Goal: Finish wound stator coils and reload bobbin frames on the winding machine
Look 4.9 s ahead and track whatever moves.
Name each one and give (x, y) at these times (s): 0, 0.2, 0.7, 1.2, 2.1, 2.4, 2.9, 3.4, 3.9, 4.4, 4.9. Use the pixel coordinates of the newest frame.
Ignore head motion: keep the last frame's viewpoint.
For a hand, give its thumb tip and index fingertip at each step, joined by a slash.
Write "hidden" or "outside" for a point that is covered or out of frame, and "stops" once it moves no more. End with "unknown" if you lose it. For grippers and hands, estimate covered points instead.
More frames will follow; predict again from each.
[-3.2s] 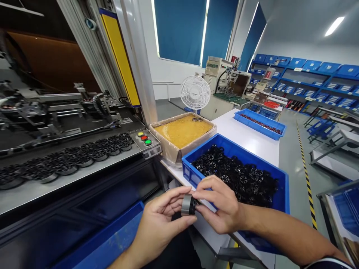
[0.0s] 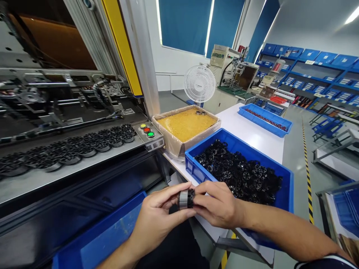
silver metal stator core: (183, 199) (183, 199) (183, 201) (181, 198) (27, 174) hidden hidden hidden hidden hidden hidden
silver metal stator core: hidden hidden hidden hidden hidden hidden (199, 113) (190, 129) (181, 203) (186, 202) (186, 199)
left hand: (193, 213)/(191, 186) (193, 211)/(192, 186) (194, 219)/(192, 188) (187, 208)/(193, 182) (31, 182)/(35, 169) (161, 114)/(160, 105) (203, 116)/(201, 114) (195, 133)/(193, 127) (189, 219)/(187, 187) (195, 221)/(193, 191) (186, 210)/(190, 187)
right hand: (195, 206)/(194, 203) (195, 203)/(193, 191) (196, 206)/(192, 195) (194, 208)/(190, 196) (220, 172)/(216, 166) (226, 180)/(218, 180) (227, 181)/(224, 184) (227, 172)/(222, 173) (189, 212)/(189, 195) (200, 208)/(192, 202) (193, 215)/(192, 187)

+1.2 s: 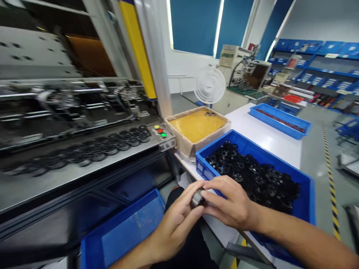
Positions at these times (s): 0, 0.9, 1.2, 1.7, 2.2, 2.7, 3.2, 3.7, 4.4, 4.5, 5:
silver metal stator core: (197, 198) (71, 167) hidden hidden hidden hidden hidden hidden hidden hidden hidden
silver metal stator core: hidden hidden hidden (211, 115) (204, 131) (197, 203) (201, 203) (201, 200) (190, 190) (188, 191) (204, 198)
black plastic bobbin frame: hidden hidden hidden hidden hidden (205, 206) (209, 206) (206, 206) (188, 194) (186, 195) hidden
left hand: (202, 208)/(208, 183) (74, 173)/(77, 162) (177, 116)/(176, 107) (215, 118)/(213, 115) (209, 134)/(206, 128) (205, 220)/(202, 188) (211, 222)/(209, 192) (201, 211)/(204, 188) (197, 196)/(197, 179) (196, 197)/(197, 176) (214, 210)/(215, 187)
right hand: (209, 210)/(206, 197) (233, 175)/(229, 169) (239, 184)/(230, 183) (241, 185)/(237, 187) (240, 175)/(235, 176) (206, 213)/(206, 196) (216, 210)/(209, 204) (208, 217)/(207, 188) (226, 165)/(232, 171) (225, 164)/(235, 168) (209, 209)/(212, 206)

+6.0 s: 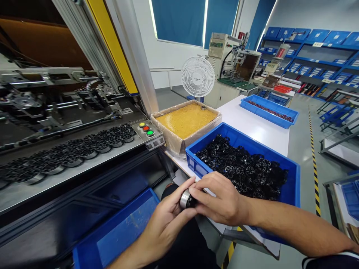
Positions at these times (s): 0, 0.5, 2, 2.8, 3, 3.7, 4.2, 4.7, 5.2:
silver metal stator core: (185, 199) (191, 208) hidden hidden hidden hidden hidden hidden hidden
black plastic bobbin frame: (191, 201) (195, 211) hidden hidden hidden hidden hidden hidden hidden
silver metal stator core: hidden hidden hidden (208, 106) (208, 121) (188, 196) (193, 197) (190, 190) (178, 192)
black plastic bobbin frame: hidden hidden hidden hidden hidden (194, 199) (200, 199) (193, 193) (173, 193)
left hand: (194, 207)/(195, 178) (193, 217)/(200, 191) (118, 119)/(112, 103) (212, 108)/(210, 105) (212, 123)/(211, 118) (197, 212)/(193, 185) (203, 211)/(200, 183) (190, 198)/(197, 179) (183, 199)/(185, 178)
right hand: (195, 210)/(190, 193) (195, 215)/(190, 188) (227, 177)/(221, 175) (222, 176)/(223, 172) (224, 165)/(221, 156) (201, 201)/(194, 192) (203, 208)/(201, 194) (206, 167)/(207, 151) (213, 174)/(215, 172)

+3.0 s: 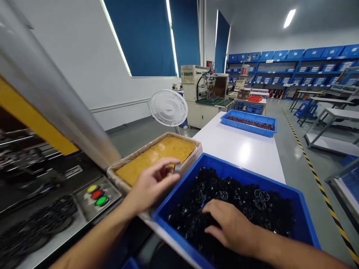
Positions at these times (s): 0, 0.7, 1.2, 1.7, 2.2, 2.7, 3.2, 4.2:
silver metal stator core: (177, 169) outside outside outside outside outside outside outside
left hand: (180, 172)/(181, 162) outside outside outside outside outside outside outside

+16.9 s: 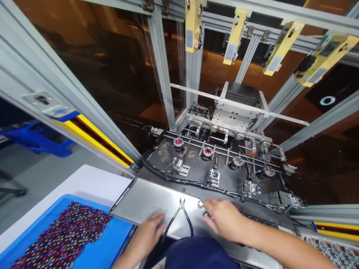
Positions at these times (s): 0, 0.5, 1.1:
left hand: (165, 210)/(161, 206) (178, 147)/(179, 141) (178, 147)/(178, 143)
right hand: (204, 215)/(202, 202) (207, 156)/(206, 151) (207, 156)/(206, 152)

